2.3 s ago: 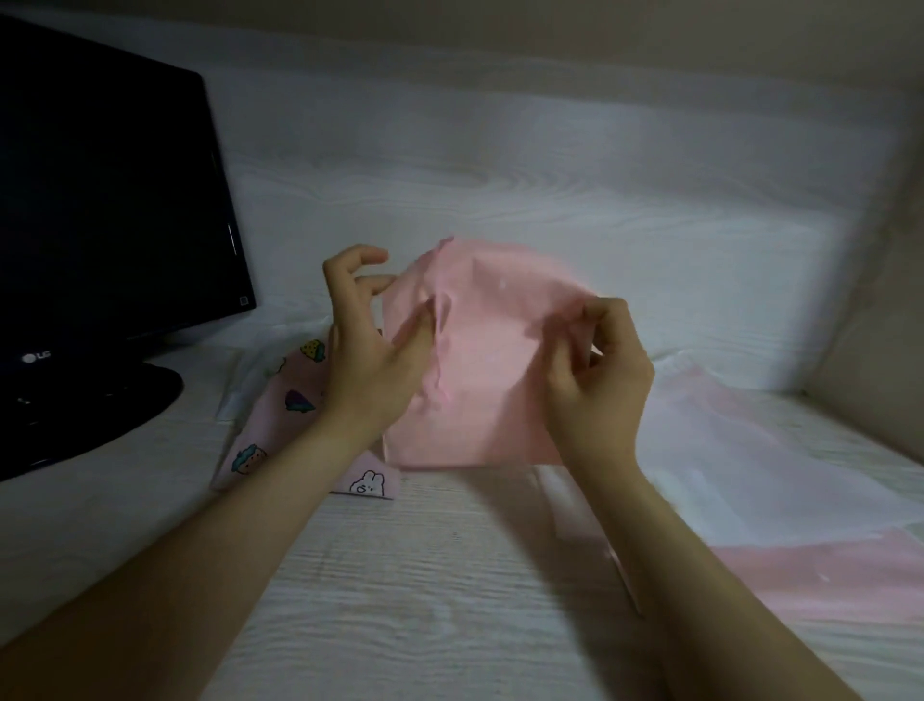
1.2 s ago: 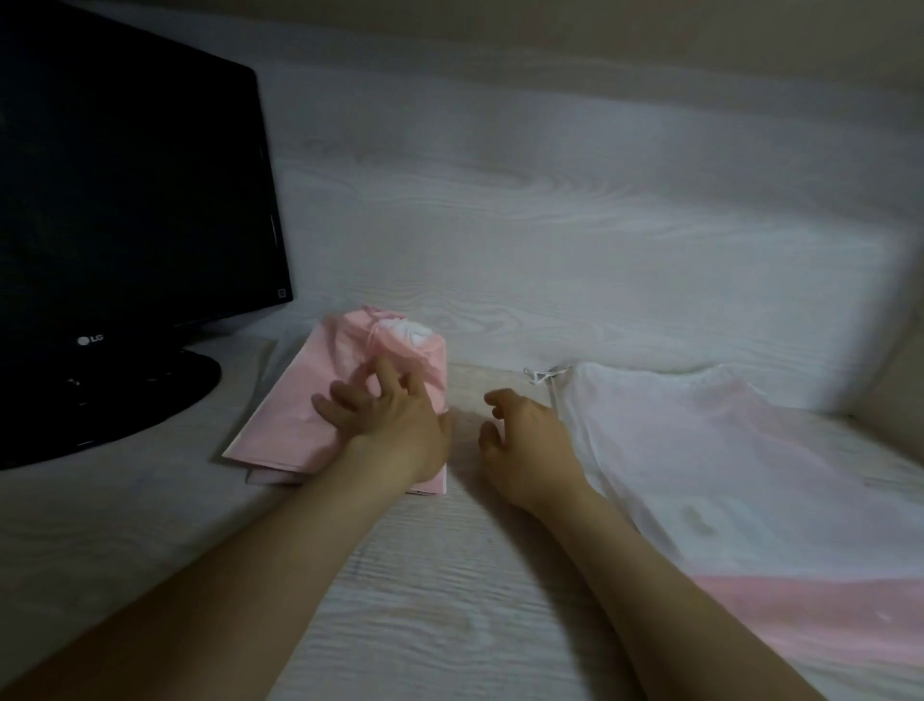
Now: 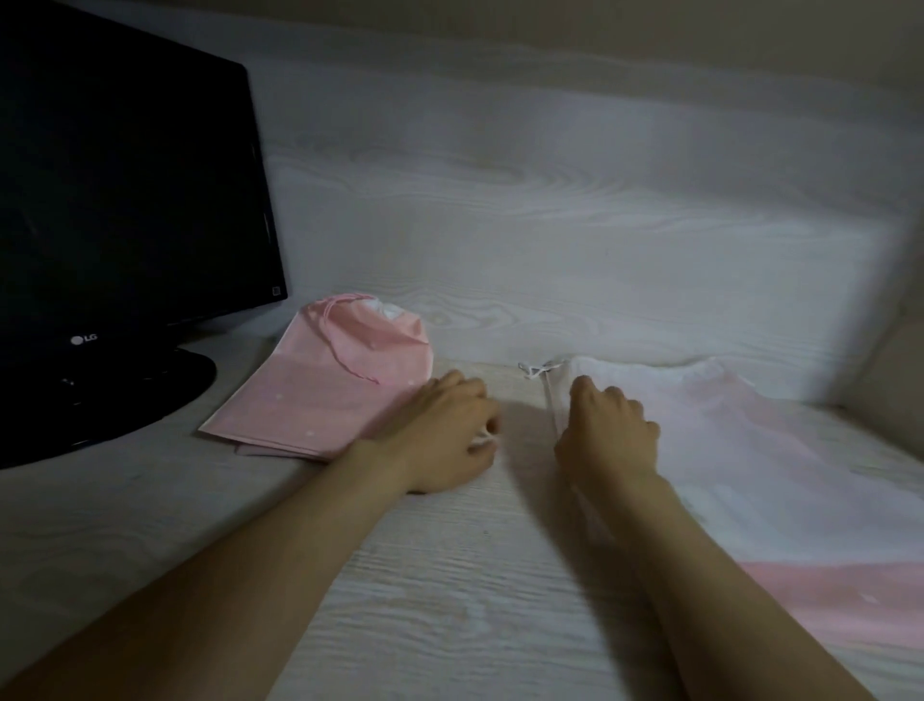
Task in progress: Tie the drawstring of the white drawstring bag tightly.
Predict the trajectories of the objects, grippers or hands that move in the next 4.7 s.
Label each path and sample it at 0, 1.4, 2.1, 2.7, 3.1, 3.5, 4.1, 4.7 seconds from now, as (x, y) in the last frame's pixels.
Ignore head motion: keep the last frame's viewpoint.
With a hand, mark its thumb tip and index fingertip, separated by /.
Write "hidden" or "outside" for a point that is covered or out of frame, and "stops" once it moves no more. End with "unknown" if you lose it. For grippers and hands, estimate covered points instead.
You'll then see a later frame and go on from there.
translucent white drawstring bag: (715, 463) (518, 348) (532, 427) (517, 404) (518, 391) (512, 370) (514, 395) (515, 389)
left hand: (493, 437)/(494, 430) (419, 339)/(444, 316) (477, 394)/(468, 391) (466, 360)/(435, 363) (422, 355)/(426, 333) (408, 364)/(417, 313) (364, 332)/(378, 327) (364, 343)/(367, 317)
right hand: (582, 436)/(578, 408) (612, 386)/(593, 327) (600, 403)/(603, 419) (542, 412)/(527, 384) (574, 368)/(616, 402) (610, 360)/(611, 343) (633, 381)/(609, 370) (633, 361)/(636, 358)

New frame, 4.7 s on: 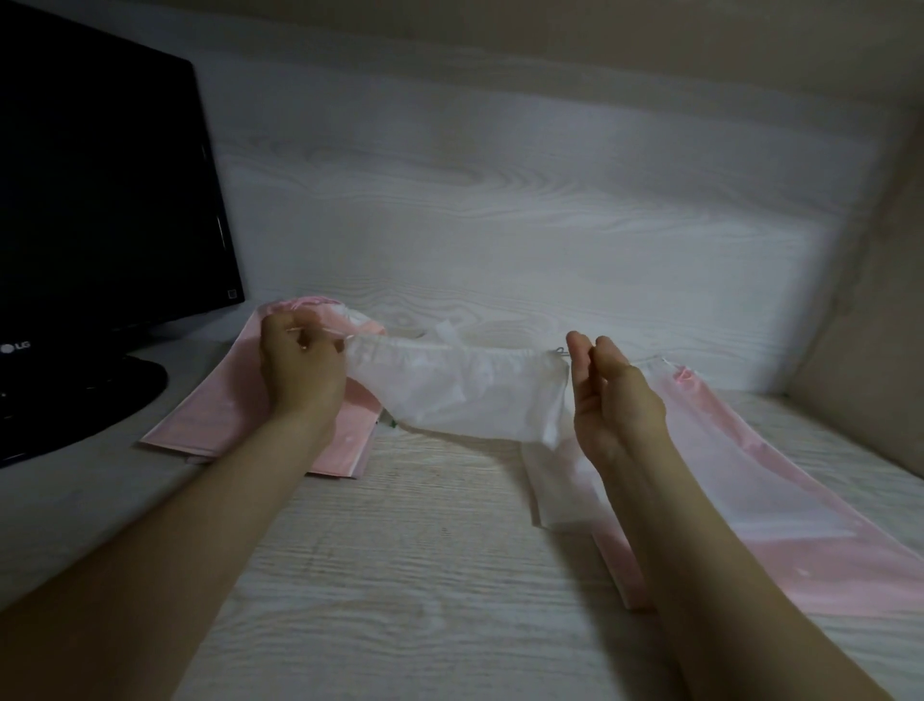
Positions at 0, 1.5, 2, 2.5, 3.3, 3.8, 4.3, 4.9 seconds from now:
translucent white drawstring bag: (462, 384) (479, 397) (474, 408) (478, 405) (479, 410) (468, 405) (481, 395) (487, 361)
left hand: (319, 345)/(322, 319) (355, 371)/(359, 379) (395, 351)/(358, 389) (366, 339)/(347, 389) (389, 346)/(370, 380) (379, 336)/(379, 348) (457, 370)/(464, 317) (455, 403)/(423, 323)
right hand: (584, 355)/(588, 353) (606, 353)/(597, 364) (536, 333)/(549, 381) (540, 363)/(555, 391) (548, 376)/(580, 417) (535, 383)/(542, 436) (461, 418)/(519, 447) (488, 443)/(477, 429)

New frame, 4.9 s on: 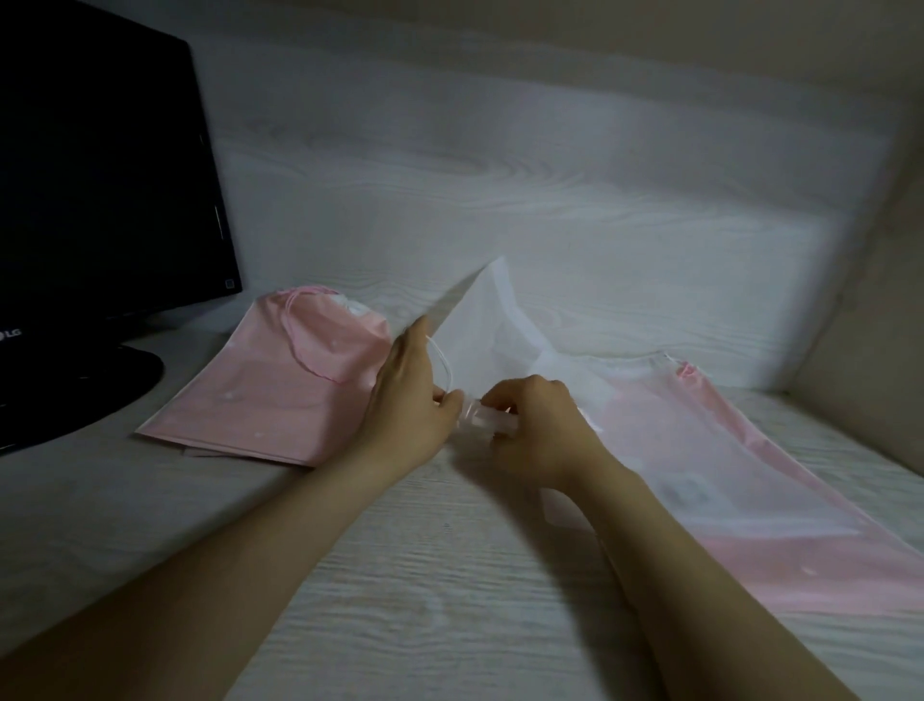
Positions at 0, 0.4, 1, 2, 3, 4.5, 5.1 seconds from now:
translucent white drawstring bag: (491, 354) (491, 353) (489, 360) (494, 379) (494, 358) (478, 357) (483, 381)
left hand: (458, 396)/(426, 314) (445, 393)/(432, 313) (452, 397)/(471, 316) (468, 390)/(479, 399) (482, 378)/(485, 414) (449, 386)/(449, 369) (455, 377)/(474, 362)
right hand: (491, 437)/(480, 423) (475, 410)/(478, 417) (512, 347)/(505, 325) (574, 379)/(553, 408) (493, 366)/(488, 382) (475, 382)/(468, 395) (504, 385)/(478, 385)

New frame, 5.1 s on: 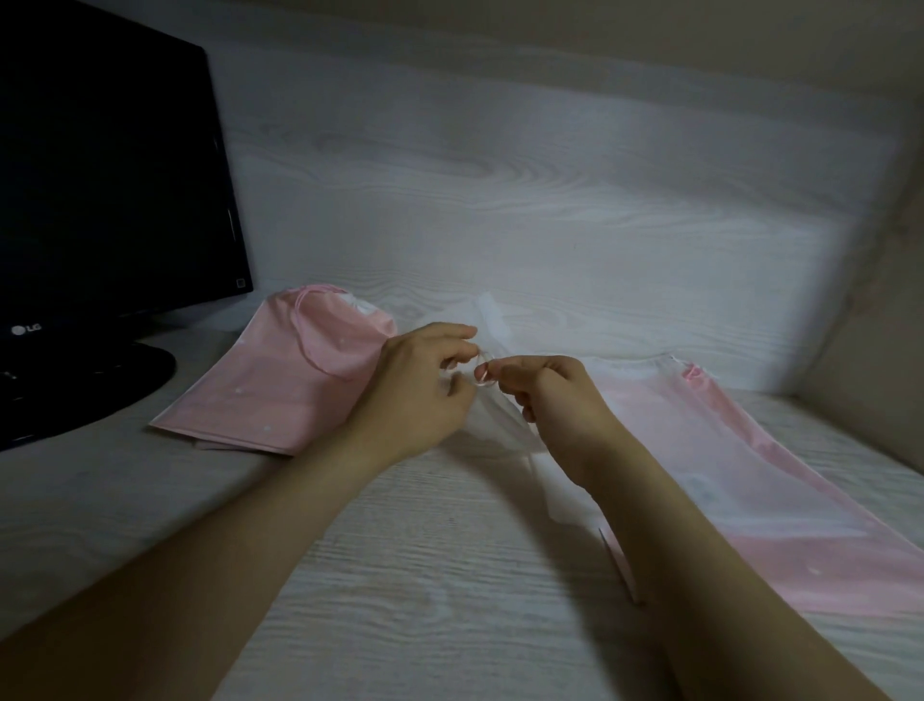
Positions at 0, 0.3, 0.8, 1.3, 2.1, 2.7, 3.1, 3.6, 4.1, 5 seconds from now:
left hand: (460, 374)/(479, 359) (483, 369)/(492, 375) (414, 320)/(411, 343) (359, 291)/(362, 297) (471, 398)/(438, 410) (479, 365)/(469, 406) (475, 347)/(466, 376) (460, 349)/(469, 368) (468, 369)/(474, 378) (485, 419)/(480, 438)
right hand: (508, 382)/(482, 382) (511, 371)/(485, 369) (516, 359)/(501, 365) (520, 377)/(511, 394) (525, 378)/(508, 390) (493, 377)/(507, 398) (482, 395)/(498, 414) (490, 394)/(486, 409) (495, 367)/(500, 391) (536, 339)/(537, 362)

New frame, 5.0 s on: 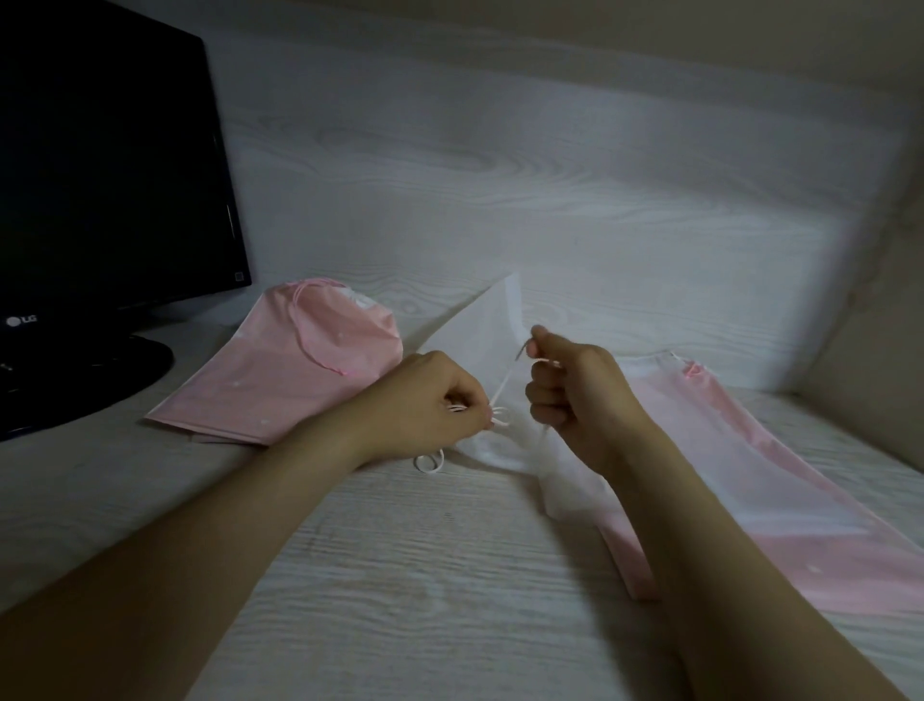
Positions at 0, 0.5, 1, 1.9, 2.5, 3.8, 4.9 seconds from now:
translucent white drawstring bag: (487, 369) (487, 363) (482, 345) (477, 349) (481, 389) stops
left hand: (483, 415)/(478, 434) (478, 390)/(485, 413) (469, 383)/(476, 402) (463, 411)/(472, 410) (472, 388)/(480, 379) (411, 357)/(399, 364) (430, 372)/(414, 385)
right hand: (535, 334)/(536, 358) (526, 359)/(540, 410) (476, 379)/(474, 362) (484, 392)/(466, 398) (501, 382)/(483, 390) (529, 387)/(515, 391) (528, 379)/(528, 388)

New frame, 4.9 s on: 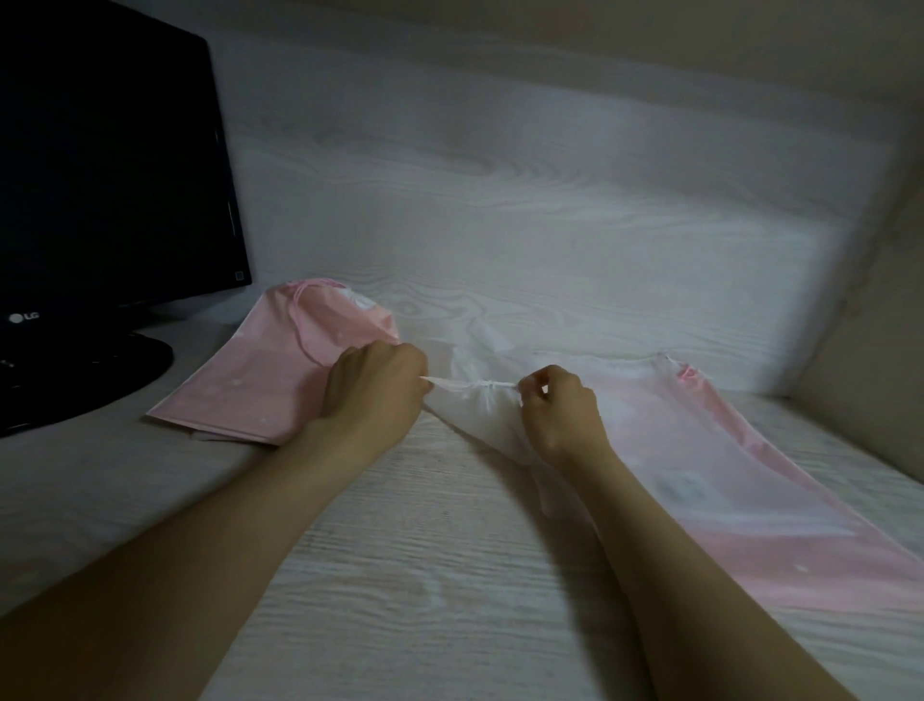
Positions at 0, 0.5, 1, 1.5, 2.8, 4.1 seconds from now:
translucent white drawstring bag: (476, 387) (472, 372) (520, 309) (442, 379) (279, 365) (270, 356)
left hand: (428, 372)/(413, 384) (424, 394)/(416, 308) (435, 307)/(420, 322) (407, 269)/(398, 272) (373, 362)/(336, 333) (409, 374)/(384, 329)
right hand: (525, 380)/(525, 389) (546, 386)/(514, 352) (593, 313)/(659, 266) (551, 371)/(551, 334) (409, 427)/(379, 380) (552, 392)/(534, 365)

